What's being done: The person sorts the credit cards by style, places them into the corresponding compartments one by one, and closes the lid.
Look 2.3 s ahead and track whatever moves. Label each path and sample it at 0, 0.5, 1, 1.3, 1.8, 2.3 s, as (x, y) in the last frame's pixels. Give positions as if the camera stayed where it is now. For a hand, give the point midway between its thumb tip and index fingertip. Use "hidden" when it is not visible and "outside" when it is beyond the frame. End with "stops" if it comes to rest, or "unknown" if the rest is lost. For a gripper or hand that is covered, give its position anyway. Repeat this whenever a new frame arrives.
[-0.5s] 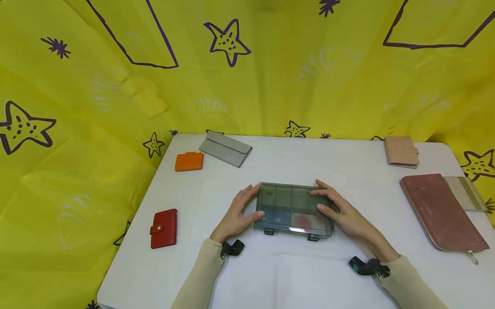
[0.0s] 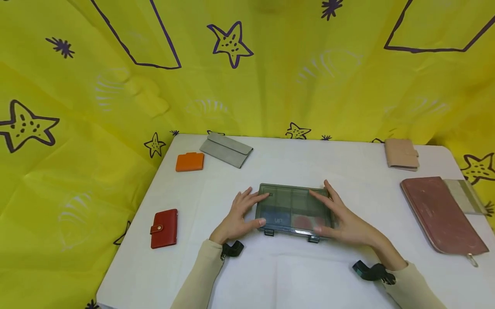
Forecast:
right hand: (316, 210) (319, 220) (315, 222) (312, 222) stops

